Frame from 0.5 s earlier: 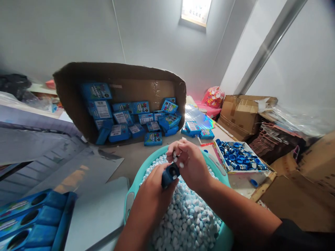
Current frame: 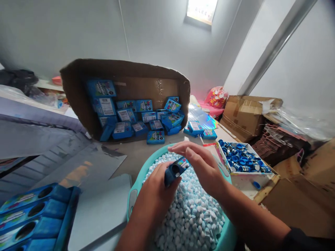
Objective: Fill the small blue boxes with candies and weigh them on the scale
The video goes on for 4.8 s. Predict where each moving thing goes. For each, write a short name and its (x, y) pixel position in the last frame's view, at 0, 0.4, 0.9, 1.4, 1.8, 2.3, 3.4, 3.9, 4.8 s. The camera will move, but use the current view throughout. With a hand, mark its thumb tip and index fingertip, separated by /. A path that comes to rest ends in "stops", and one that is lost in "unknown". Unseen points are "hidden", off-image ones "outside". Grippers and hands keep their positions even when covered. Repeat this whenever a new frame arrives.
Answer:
small blue candy box: (176, 171) (172, 172) (175, 171) (173, 172) (170, 176) (175, 168) (175, 170) (173, 172) (172, 172)
handful of pale blue candies: hidden hidden hidden hidden hidden hidden (195, 158) (178, 155) (174, 159)
left hand: (177, 176)/(176, 163) (177, 176)/(175, 164) (178, 175)/(175, 164) (177, 175)/(174, 163) (176, 175)/(177, 165) (177, 173)/(172, 167) (176, 174)/(172, 162) (175, 175)/(172, 161) (177, 175)/(172, 157)
right hand: (185, 153)/(173, 155) (177, 177)/(176, 178) (189, 160)/(184, 163) (184, 162)/(181, 165) (172, 169)/(170, 172) (188, 202)/(187, 173) (187, 146)/(187, 153) (176, 140)/(176, 146) (170, 143)/(171, 153)

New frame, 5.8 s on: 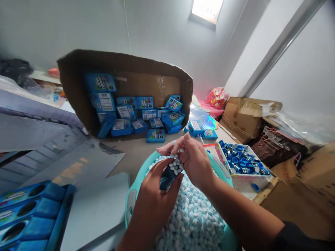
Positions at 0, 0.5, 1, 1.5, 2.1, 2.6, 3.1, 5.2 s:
small blue candy box: (168, 178) (168, 178) (171, 172) (167, 177) (105, 181) (103, 201) stops
left hand: (179, 174)/(174, 160) (178, 174)/(176, 168) (176, 174)/(170, 163) (179, 174)/(176, 161) (101, 187)/(76, 191) (109, 156)/(103, 160) (121, 143)/(114, 144) (120, 145)/(118, 150)
right hand: (188, 131)/(175, 154) (190, 148)/(165, 151) (187, 161)/(180, 159) (175, 167)/(172, 171) (190, 151)/(187, 149) (183, 158)/(179, 160) (180, 161)/(178, 164) (178, 163)/(177, 161)

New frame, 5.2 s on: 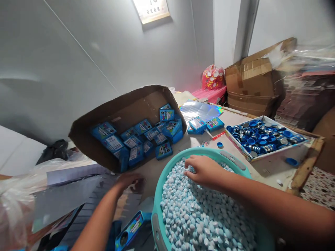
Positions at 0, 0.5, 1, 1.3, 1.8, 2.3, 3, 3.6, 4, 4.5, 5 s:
small blue candy box: (134, 231) (134, 231) (134, 231) (134, 231) (134, 231) (134, 231) (137, 232) (156, 206) (158, 194) (121, 250) outside
left hand: (138, 173)/(140, 178) (163, 221)/(156, 202) outside outside outside (178, 236)/(168, 220) (145, 242)/(134, 229) (161, 222)/(167, 210) (160, 208)/(167, 198) outside outside
right hand: (186, 175)/(186, 172) (193, 183)/(190, 180) (191, 199)/(186, 198) (191, 201)/(186, 197) (191, 203)/(186, 199) (189, 196)/(186, 192) (193, 204)/(189, 199) (189, 177)/(183, 177) (190, 177)/(185, 180) (191, 197)/(186, 191) (192, 200)/(192, 198)

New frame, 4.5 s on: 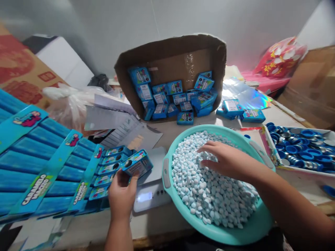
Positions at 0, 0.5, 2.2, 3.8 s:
small blue candy box: (137, 165) (137, 167) hidden (96, 222)
left hand: (138, 170)/(131, 166) (113, 181)/(95, 167) unknown
right hand: (202, 161)/(198, 155) (202, 163)/(201, 163) (207, 162)/(206, 165) (208, 163)/(208, 166)

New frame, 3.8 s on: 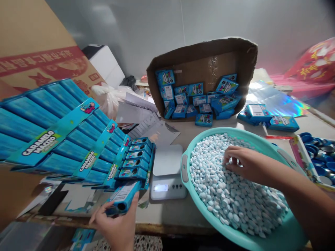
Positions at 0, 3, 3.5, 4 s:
right hand: (227, 165)/(226, 168) (301, 158)/(298, 162) unknown

